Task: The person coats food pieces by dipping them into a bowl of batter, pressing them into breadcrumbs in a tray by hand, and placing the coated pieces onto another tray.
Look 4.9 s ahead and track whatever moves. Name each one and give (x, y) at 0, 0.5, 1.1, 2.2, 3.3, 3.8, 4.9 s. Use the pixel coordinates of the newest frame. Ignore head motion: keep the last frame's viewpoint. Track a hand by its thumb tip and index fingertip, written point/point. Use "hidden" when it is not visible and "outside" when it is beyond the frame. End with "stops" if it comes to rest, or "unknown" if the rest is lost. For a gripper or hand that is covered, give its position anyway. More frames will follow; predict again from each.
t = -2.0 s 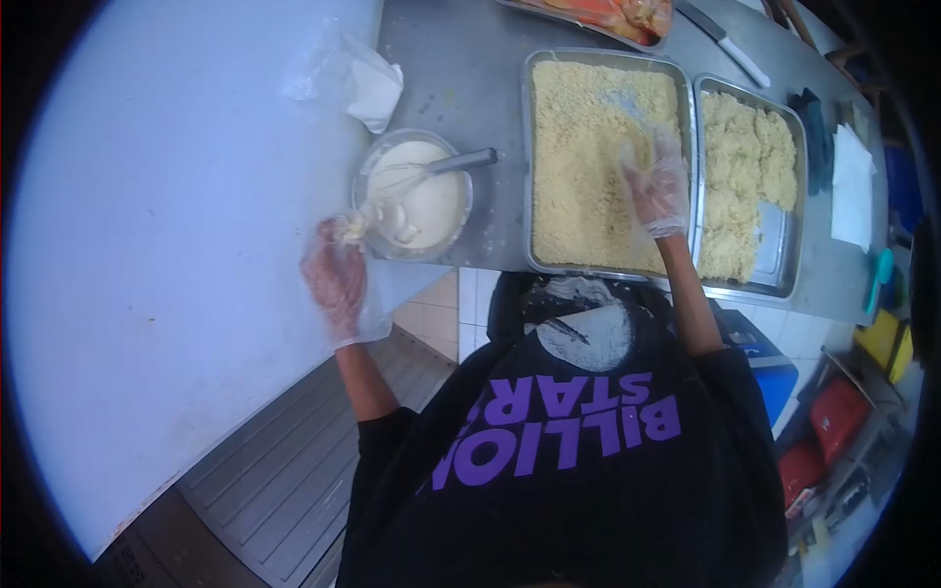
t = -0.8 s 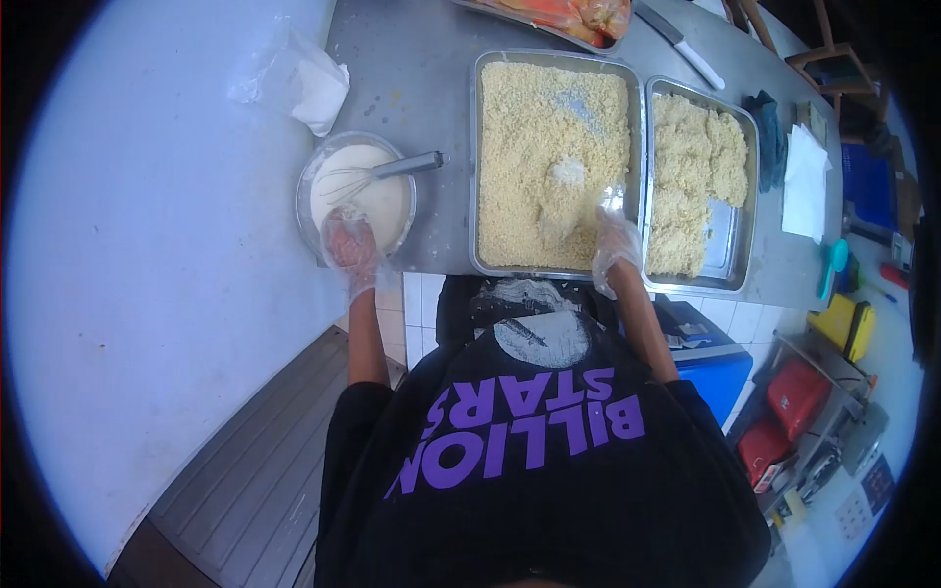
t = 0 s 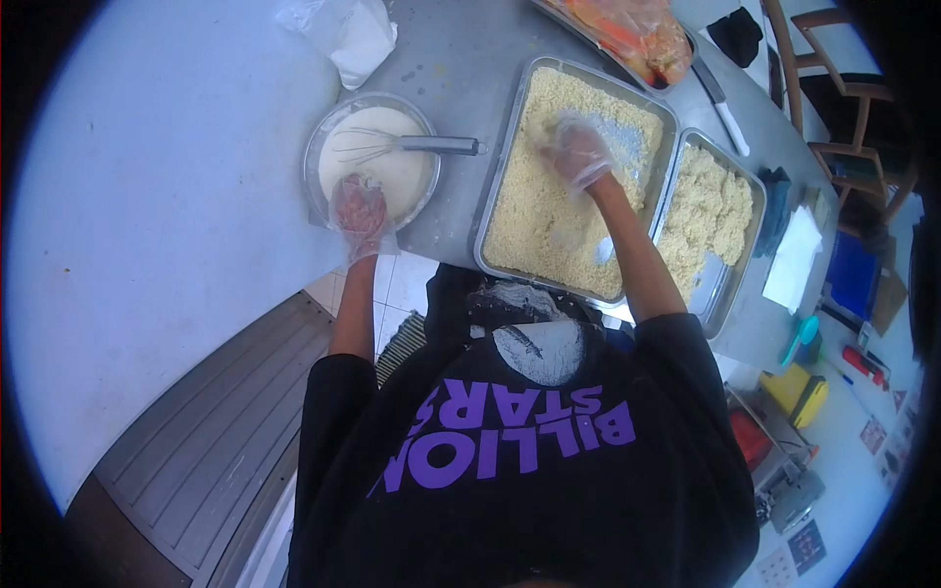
right hand: (543, 143)/(553, 126) (529, 188)/(530, 173) (571, 108)/(590, 108) (570, 198)/(587, 172) (562, 150)/(585, 124) (556, 157)/(570, 142) (619, 187)/(618, 190)

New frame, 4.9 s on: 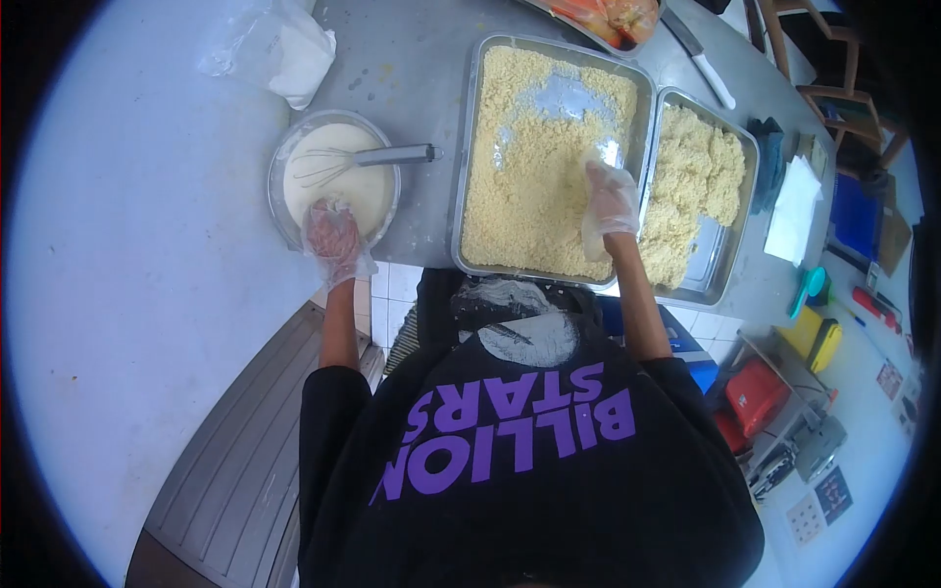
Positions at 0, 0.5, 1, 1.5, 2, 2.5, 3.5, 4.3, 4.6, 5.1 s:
right hand: (594, 167)/(595, 168) (575, 149)/(586, 139) (560, 130)/(566, 96) (470, 178)/(475, 139) (492, 202)/(505, 186) (544, 203)/(542, 191) (547, 133)/(547, 95) (508, 210)/(508, 166) (522, 130)/(546, 94) (571, 156)/(590, 138)

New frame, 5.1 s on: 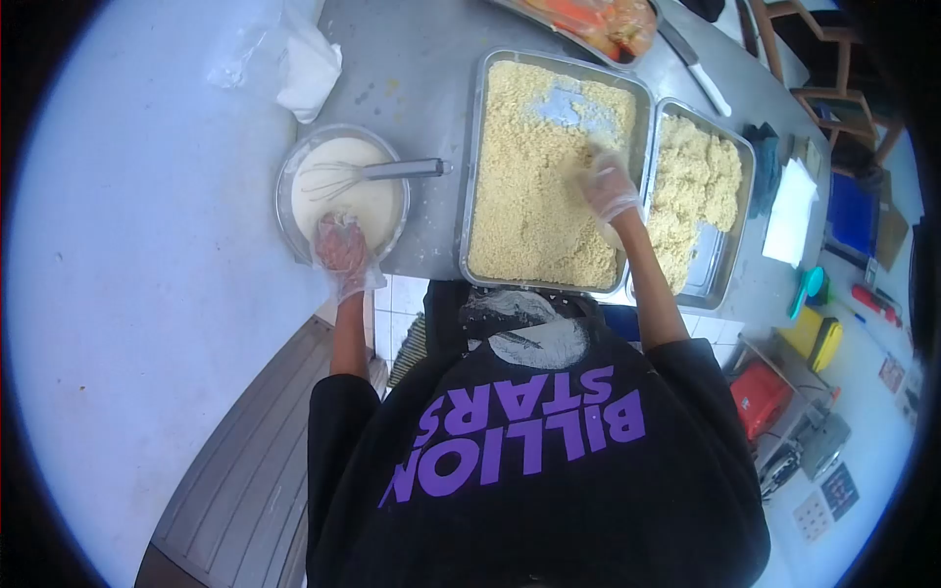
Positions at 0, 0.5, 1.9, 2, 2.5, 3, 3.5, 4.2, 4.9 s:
right hand: (574, 169)/(592, 150) (556, 191)/(561, 166) (571, 227)/(561, 231) (583, 210)/(564, 207) (601, 152)/(600, 137) (551, 156)/(562, 147) (540, 146)/(565, 122) (527, 214)/(526, 178) (544, 195)/(558, 164)

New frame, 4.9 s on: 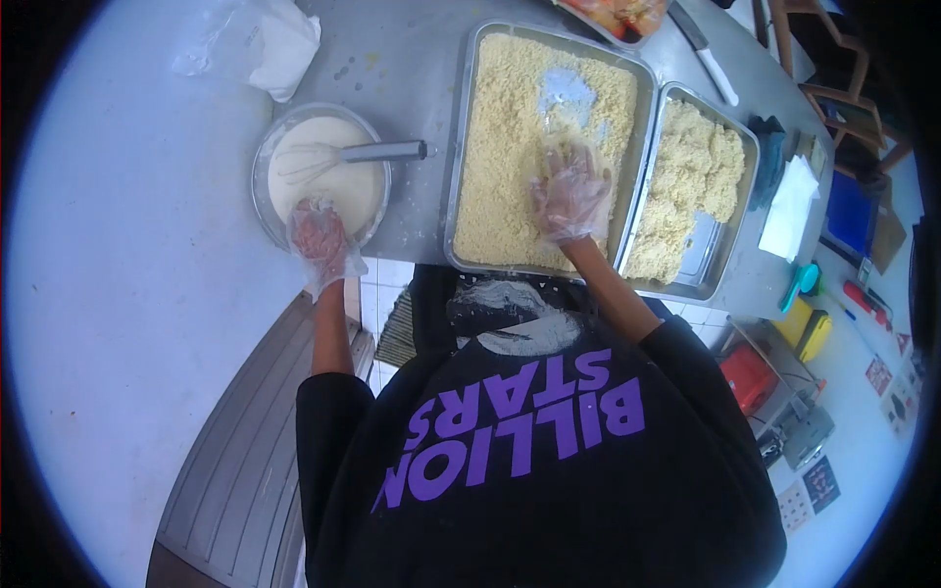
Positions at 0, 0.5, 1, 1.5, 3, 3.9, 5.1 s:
battered food piece: hidden hidden hidden (587, 164) (679, 217) hidden hidden
left hand: (332, 209)/(314, 198) (335, 208)/(315, 198) (332, 207)/(312, 196) (332, 211)/(316, 199) (320, 211)/(300, 198) (308, 237)/(291, 223) (275, 250)/(263, 229)
right hand: (536, 179)/(552, 146) (526, 128)/(532, 100) (548, 108)/(558, 94) (573, 143)/(591, 143) (674, 217)/(699, 207) (513, 228)/(546, 171) (553, 197)/(580, 161)

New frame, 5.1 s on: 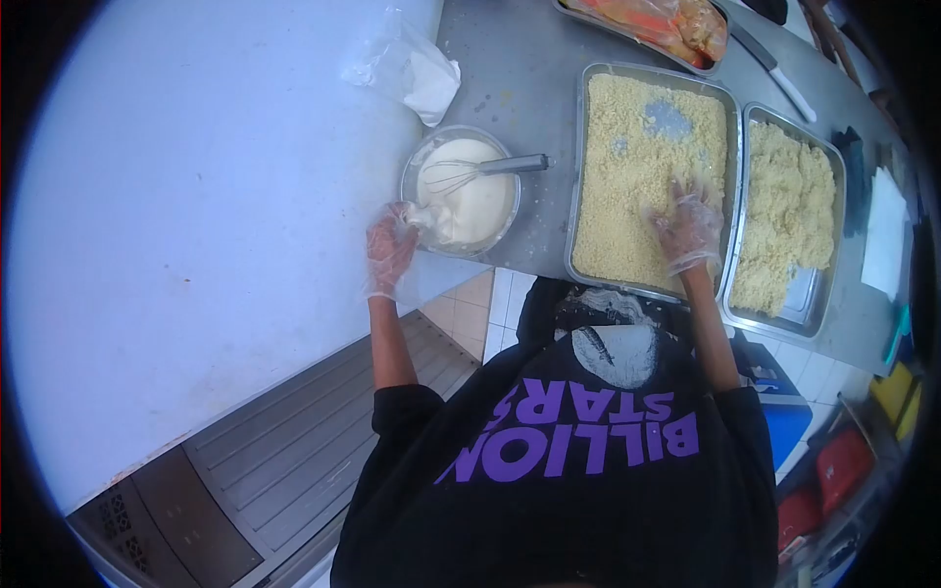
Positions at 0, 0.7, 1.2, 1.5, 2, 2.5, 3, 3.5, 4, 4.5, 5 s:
battered food piece: (434, 220) (464, 211) (452, 208) (449, 218) (448, 202) (419, 184) (435, 176) (635, 221) (637, 201) (637, 201) hidden
left hand: (415, 229)/(407, 211) (458, 223)/(451, 214) (426, 220)/(428, 216) (443, 229)/(435, 224) (433, 212)/(419, 200) (384, 193)/(375, 180) (399, 187)/(385, 171) (608, 210)/(616, 209) (467, 209)/(454, 196) (451, 216)/(436, 209) (449, 215)/(434, 211)
right hand: (658, 213)/(678, 178) (657, 206)/(678, 174) (658, 205)/(679, 174) (650, 205)/(676, 171) (616, 232)/(613, 194) (649, 206)/(659, 174) (684, 187)/(707, 152) (725, 213)/(722, 194) (691, 181)/(696, 175) (656, 161)/(660, 146) (647, 159)/(651, 155)

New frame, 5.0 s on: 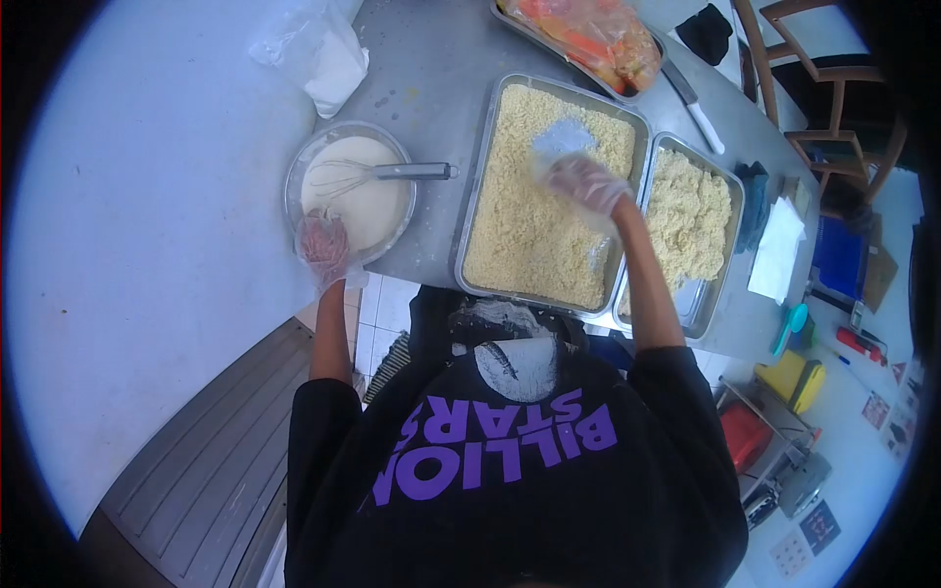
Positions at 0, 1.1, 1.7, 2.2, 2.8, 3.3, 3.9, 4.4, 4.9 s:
right hand: (553, 176)/(556, 172) (531, 246)/(536, 225) (559, 213)/(563, 208) (544, 210)/(555, 193) (543, 159)/(552, 143) (547, 205)/(552, 192) (533, 171)/(547, 139) (525, 213)/(540, 178) (559, 228)/(557, 190)

